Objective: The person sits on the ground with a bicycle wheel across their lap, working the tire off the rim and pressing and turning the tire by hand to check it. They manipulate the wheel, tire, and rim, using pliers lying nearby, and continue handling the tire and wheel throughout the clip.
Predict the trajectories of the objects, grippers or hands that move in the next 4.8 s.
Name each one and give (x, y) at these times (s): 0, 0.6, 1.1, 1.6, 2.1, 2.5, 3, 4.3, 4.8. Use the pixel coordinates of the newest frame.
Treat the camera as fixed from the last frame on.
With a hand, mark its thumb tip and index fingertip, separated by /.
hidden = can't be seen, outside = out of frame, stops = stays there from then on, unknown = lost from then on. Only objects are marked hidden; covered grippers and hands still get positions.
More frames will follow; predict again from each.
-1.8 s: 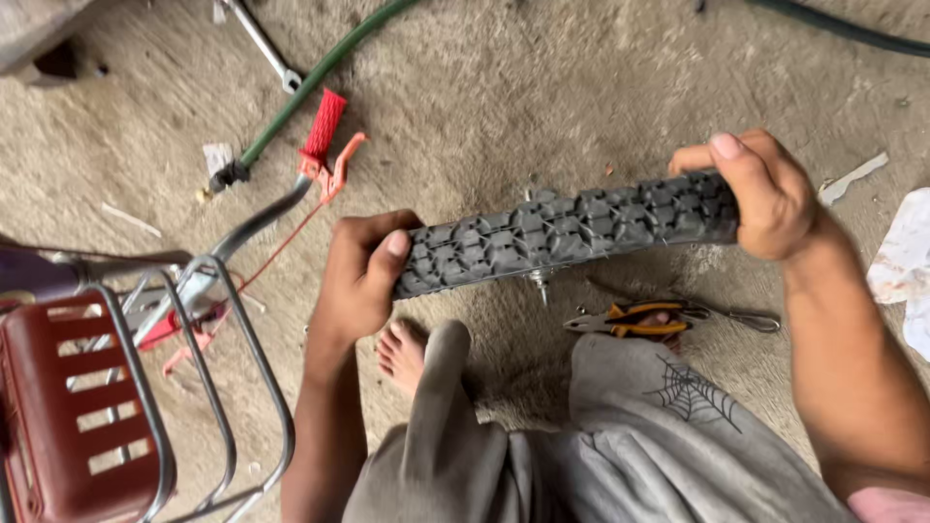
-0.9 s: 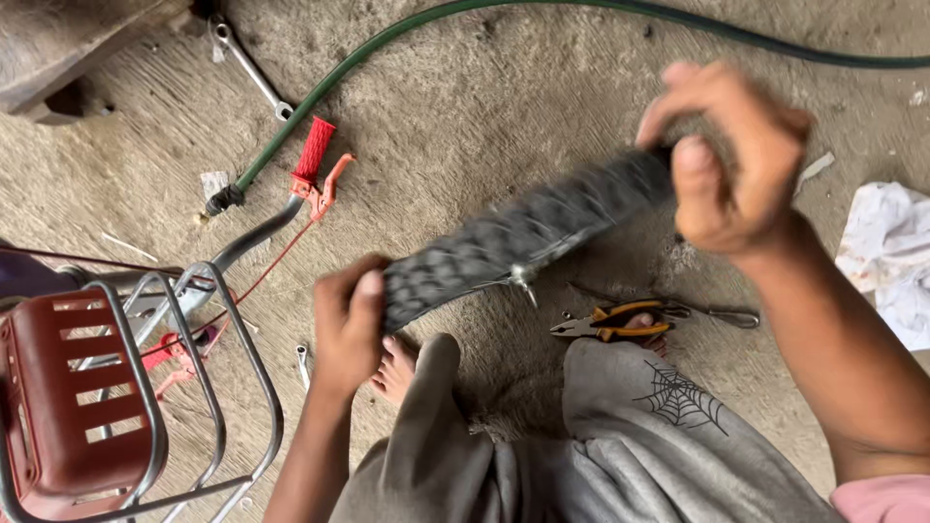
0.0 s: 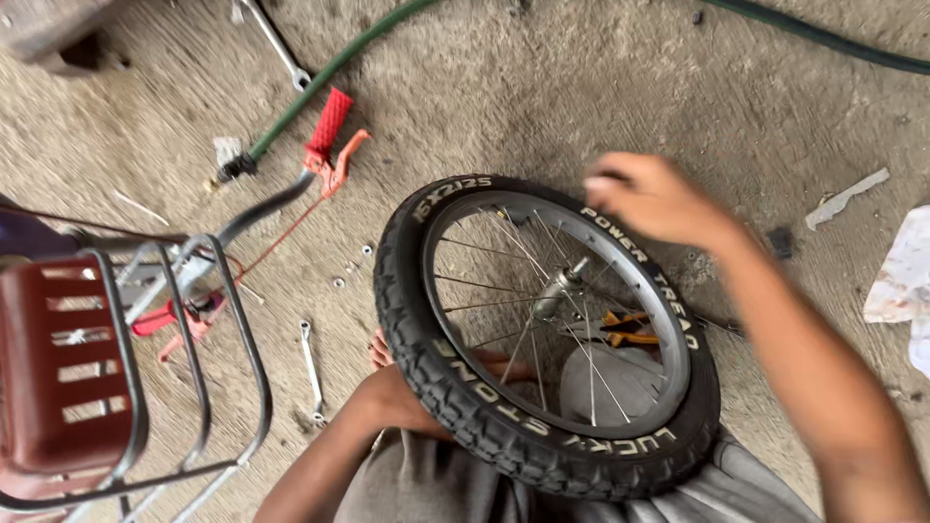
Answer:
small bicycle wheel with black tire: (552, 327) (559, 331) (570, 324) (631, 263) (659, 216) (648, 214) (597, 318) (585, 264) (449, 253)
green air hose with brass nozzle: (371, 35) (371, 35) (371, 35) (371, 35) (371, 35) (305, 92) (386, 81) hidden (701, 160)
left hand: (491, 445)/(529, 384) (423, 279)/(426, 259) (336, 225)/(334, 211) (481, 334)/(478, 309) (499, 199)/(440, 128) (247, 132)/(214, 113) (377, 117)/(370, 80) (579, 391)/(564, 192) (435, 327)/(422, 166)
right hand: (592, 186)/(587, 188) (508, 230)/(517, 226) (529, 217)/(550, 208) (721, 196)/(713, 168) (694, 235)/(675, 211) (771, 307)/(749, 260) (809, 329)/(719, 262) unknown

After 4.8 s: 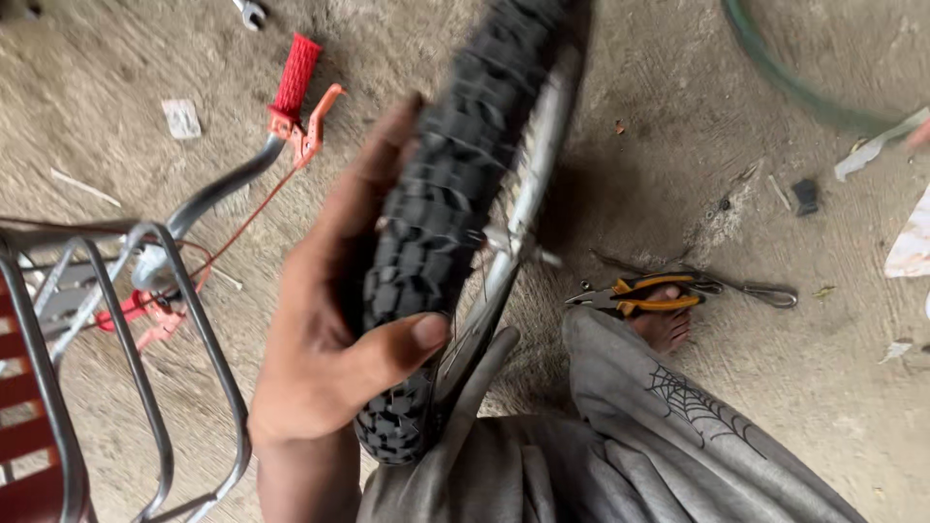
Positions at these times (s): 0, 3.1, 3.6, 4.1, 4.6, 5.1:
small bicycle wheel with black tire: (468, 225) hidden hidden hidden (541, 140) (540, 137)
green air hose with brass nozzle: (785, 84) (703, 72) (715, 59) (745, 21) (716, 63) (719, 66)
right hand: (695, 208)/(756, 45) (555, 156)/(545, 137) (553, 158)/(546, 144) (555, 191)/(558, 179) (558, 202)/(565, 199) (572, 199)/(582, 200)

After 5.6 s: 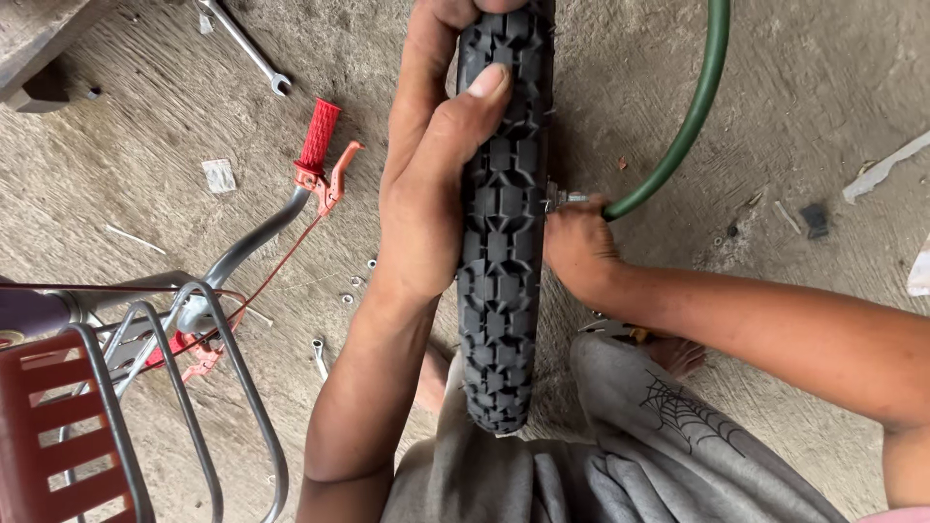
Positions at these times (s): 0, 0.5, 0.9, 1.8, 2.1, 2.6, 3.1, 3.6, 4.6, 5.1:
small bicycle wheel with black tire: (504, 218) (477, 221) (502, 267) (511, 257) (518, 233) (516, 226) (540, 230) (538, 230) (545, 230) (553, 229)
green air hose with brass nozzle: (700, 113) (690, 140) (716, 164) (660, 168) (661, 155) (653, 150) (653, 149) (658, 150) (661, 151) (657, 161)
left hand: (499, 69)/(500, 14) (458, 303)/(444, 282) (515, 289)/(505, 269) (513, 190)/(507, 166) (515, 141)/(511, 113) (517, 136)/(508, 110) (531, 139)/(516, 101) (527, 138)/(515, 104) (521, 127)/(508, 115) unknown
right hand: (574, 234)/(580, 230) (562, 328)/(559, 270) (578, 326)/(572, 298) (560, 306)/(563, 303) (541, 281)/(547, 277) (539, 275)/(524, 257) (544, 289)/(530, 270) (550, 279)/(530, 263) (559, 283)/(551, 268) (535, 282)/(540, 281)

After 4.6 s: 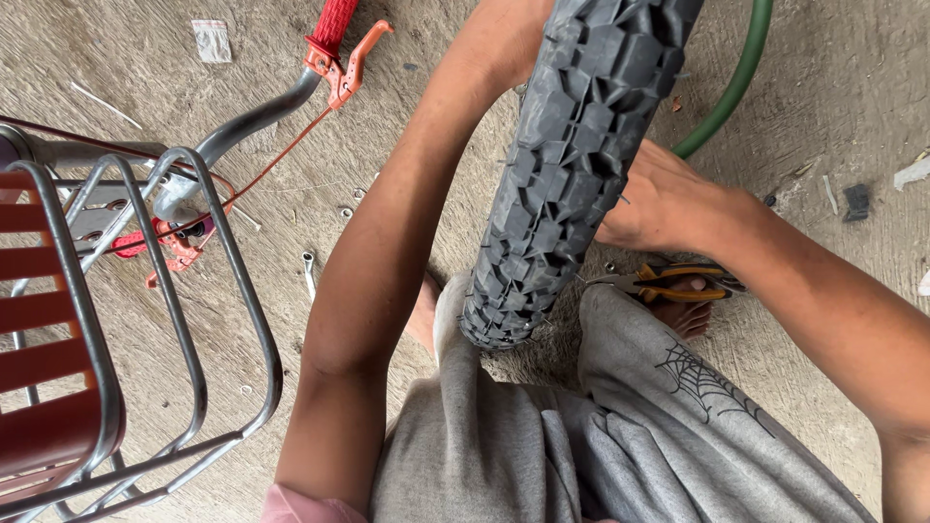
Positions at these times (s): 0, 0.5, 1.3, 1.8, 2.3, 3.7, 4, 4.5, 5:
small bicycle wheel with black tire: (574, 167) (582, 167) (595, 167) (585, 168) (586, 168) (745, 155) (741, 160) (723, 170) (716, 173)
green air hose with brass nozzle: (741, 81) (739, 90) (738, 76) (738, 82) (736, 83) (739, 102) (737, 109) (731, 113) (728, 100)
right hand: (587, 221)/(582, 203) (564, 215)/(570, 214) (572, 233)/(557, 199) (567, 235)/(565, 215) (566, 234)/(571, 218) (631, 284)/(623, 255) (631, 279)/(624, 257) (610, 264)/(608, 246) (601, 263)/(599, 240)

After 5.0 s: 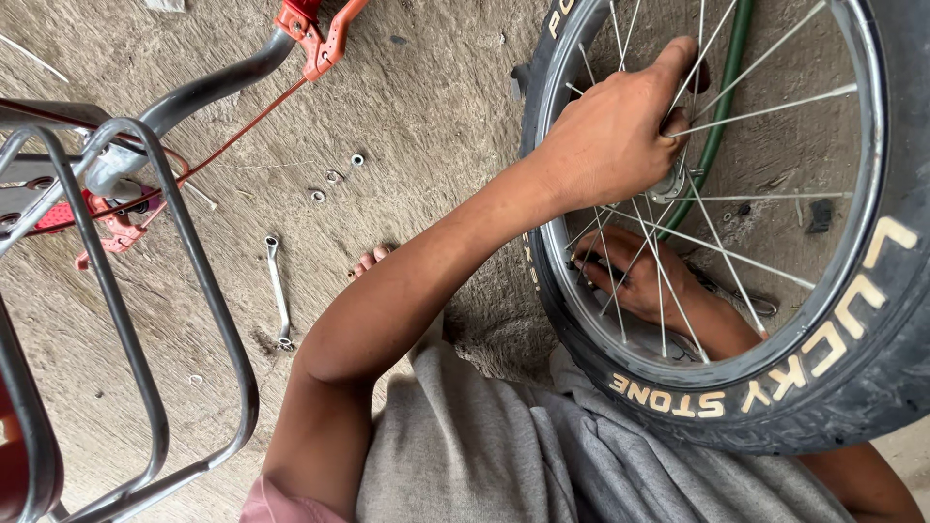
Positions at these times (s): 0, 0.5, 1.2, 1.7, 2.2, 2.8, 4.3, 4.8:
green air hose with brass nozzle: (721, 119) (724, 104) (724, 104) (720, 105) (720, 106) (708, 114) stops
left hand: (675, 117)/(687, 45) (670, 133)/(693, 47) (669, 139)/(699, 53) (673, 134)/(699, 48) (671, 139)/(699, 53) (667, 143)/(697, 65) (665, 152)/(694, 74) (661, 155)/(696, 74)

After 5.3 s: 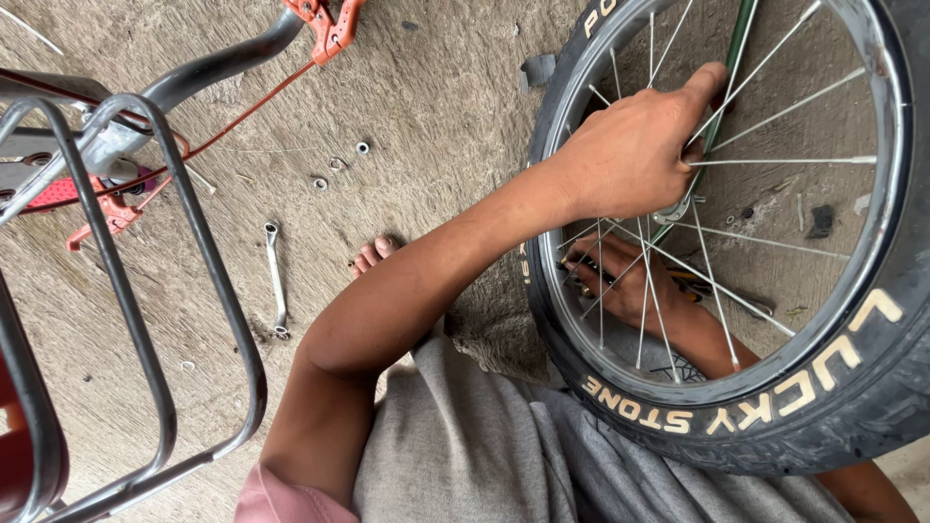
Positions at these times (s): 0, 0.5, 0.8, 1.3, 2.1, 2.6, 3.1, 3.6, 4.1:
small bicycle wheel with black tire: (719, 206) (734, 184) (753, 150) (728, 168) (698, 180) (664, 182) (638, 165) (634, 161) (610, 140)
left hand: (676, 155)/(712, 77) (719, 160)/(726, 56) (629, 182)/(596, 117) (548, 238)/(534, 198) (554, 253)/(549, 248) (533, 257)/(525, 254) (503, 229)/(484, 214) (495, 235)/(490, 218) (429, 123)/(482, 152)
right hand: (575, 271)/(574, 250) (782, 222)/(785, 214) outside/(913, 232) (925, 261)/(890, 238) (852, 272)/(810, 255) (800, 258)/(753, 259) (757, 267)/(699, 274) (744, 265)/(689, 266) (682, 259)/(643, 255)

